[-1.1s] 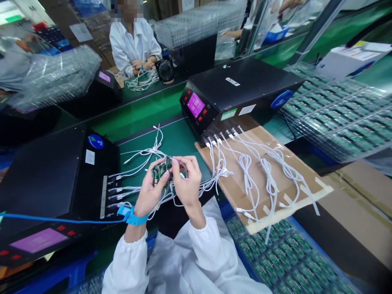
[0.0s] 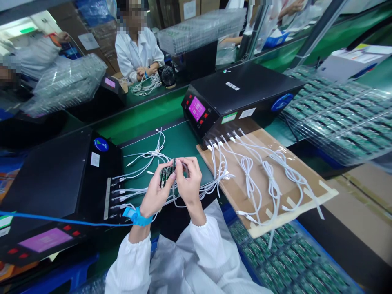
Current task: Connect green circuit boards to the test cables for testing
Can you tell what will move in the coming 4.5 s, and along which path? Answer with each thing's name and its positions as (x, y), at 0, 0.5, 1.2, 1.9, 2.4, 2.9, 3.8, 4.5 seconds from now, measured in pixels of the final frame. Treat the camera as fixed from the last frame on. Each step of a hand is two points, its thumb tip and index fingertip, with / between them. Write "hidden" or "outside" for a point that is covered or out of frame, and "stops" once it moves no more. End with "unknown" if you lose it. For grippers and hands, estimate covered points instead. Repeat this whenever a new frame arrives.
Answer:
green circuit board: (173, 166) (172, 160) (181, 161) stops
green circuit board: (165, 176) (165, 167) (168, 171) (179, 166) (177, 166) (177, 165) stops
white test cable: (178, 163) (184, 156) stops
white test cable: hidden (177, 181) (181, 178) (192, 175) (204, 167) (192, 177) (194, 176) (195, 176)
left hand: (175, 172)/(174, 163) (174, 165)/(169, 153) (174, 162)/(169, 159) (182, 159)/(180, 154) (180, 159)/(178, 151) (181, 155)/(179, 148) (187, 155)/(178, 150) (188, 155)/(178, 149)
right hand: (179, 160)/(174, 161) (177, 187)/(175, 188) (184, 179)/(181, 178) (196, 185)/(191, 182) (202, 177)/(200, 176) (196, 184)/(191, 184) (198, 183)/(192, 182) (208, 176)/(204, 168)

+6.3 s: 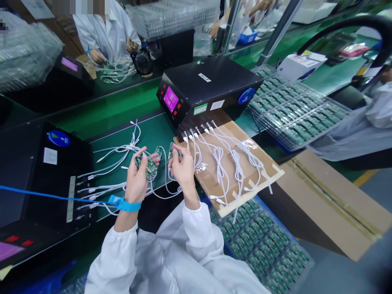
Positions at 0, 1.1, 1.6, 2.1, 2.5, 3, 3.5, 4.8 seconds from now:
green circuit board: hidden (190, 183) (199, 176) (202, 176) (203, 175) (201, 176) (207, 178) (209, 178)
green circuit board: (147, 165) (181, 189) (189, 185) (192, 184) (193, 185) (190, 184) (195, 181) (201, 185)
white test cable: hidden (211, 197) (218, 180) (216, 183) (216, 182) (214, 182) (220, 187) hidden
left hand: (149, 153)/(147, 148) (191, 184)/(184, 169) (201, 174)/(191, 167) (203, 171)/(194, 167) (204, 172)/(192, 167) (203, 175)/(190, 168) (207, 177)/(196, 167) (209, 175)/(208, 172)
right hand: (173, 148)/(169, 143) (233, 197)/(220, 197) (225, 188)/(220, 185) (225, 187)/(218, 184) (225, 186)/(218, 183) (223, 186)/(215, 183) (235, 171)/(231, 166) (213, 173)/(208, 173)

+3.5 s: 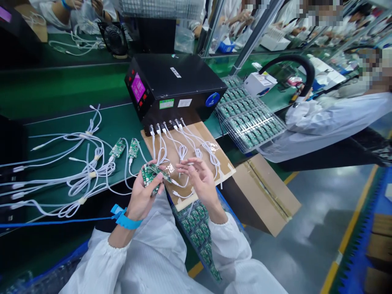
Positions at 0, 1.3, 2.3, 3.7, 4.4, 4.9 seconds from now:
green circuit board: (163, 174) (164, 173) hidden hidden hidden (153, 180)
green circuit board: hidden hidden (157, 180) (171, 176) (175, 177) (181, 180)
green circuit board: (151, 176) (156, 181) (142, 192) (163, 178) (164, 178) (171, 187)
white test cable: (176, 194) hidden (176, 194) (181, 189) (184, 186) hidden
left hand: (162, 172)/(156, 162) (164, 170)/(166, 168) (149, 181)/(149, 175) (167, 169)/(164, 160) (171, 176)/(168, 163) (174, 174)/(178, 166)
right hand: (188, 167)/(187, 163) (168, 168)/(164, 169) (198, 208)/(185, 199) (187, 192)/(181, 192) (189, 189)/(185, 181) (188, 173)/(182, 168)

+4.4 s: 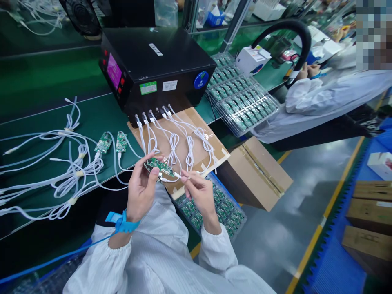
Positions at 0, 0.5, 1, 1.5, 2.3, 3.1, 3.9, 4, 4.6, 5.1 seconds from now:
green circuit board: (162, 167) (169, 169) (174, 170) (174, 173) (174, 177) (173, 184) stops
green circuit board: (152, 170) (161, 178) (162, 173) (163, 173) (144, 180) (184, 164) (184, 162) (185, 162) (184, 162) (189, 163)
white test cable: (177, 175) hidden hidden hidden (186, 187) (182, 189) stops
left hand: (159, 167)/(156, 153) (163, 164)/(167, 155) (169, 164)/(173, 161) (174, 168)/(173, 161) (138, 165)/(150, 157) (182, 160)/(177, 152) (182, 159)/(177, 152) (183, 161)/(179, 153) (185, 161)/(179, 155) (193, 162)/(186, 157)
right hand: (181, 177)/(177, 171) (177, 162)/(171, 157) (179, 161)/(175, 164) (175, 165)/(171, 167) (185, 190)/(182, 187) (199, 173)/(194, 168) (201, 173)/(194, 166) (201, 173)/(194, 166) (211, 171)/(216, 165) (221, 163)/(221, 163)

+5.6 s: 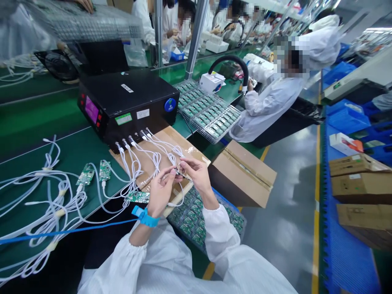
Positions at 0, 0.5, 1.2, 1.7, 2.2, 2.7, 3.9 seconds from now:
green circuit board: (179, 172) (182, 171) (184, 173) (184, 174) (179, 176) (178, 175) (170, 181)
white test cable: hidden hidden hidden hidden (191, 184) (189, 178) (180, 186)
left hand: (176, 169)/(177, 166) (180, 169)/(179, 166) (182, 169)/(179, 166) (182, 168)/(180, 166) (177, 165)/(177, 163) (112, 140)/(106, 131) (94, 142)/(94, 137)
right hand: (180, 162)/(178, 159) (180, 165)/(179, 163) (181, 167)/(180, 166) (180, 167)/(178, 166) (189, 183)/(187, 178) (193, 177)/(189, 171) (147, 250)/(140, 259)

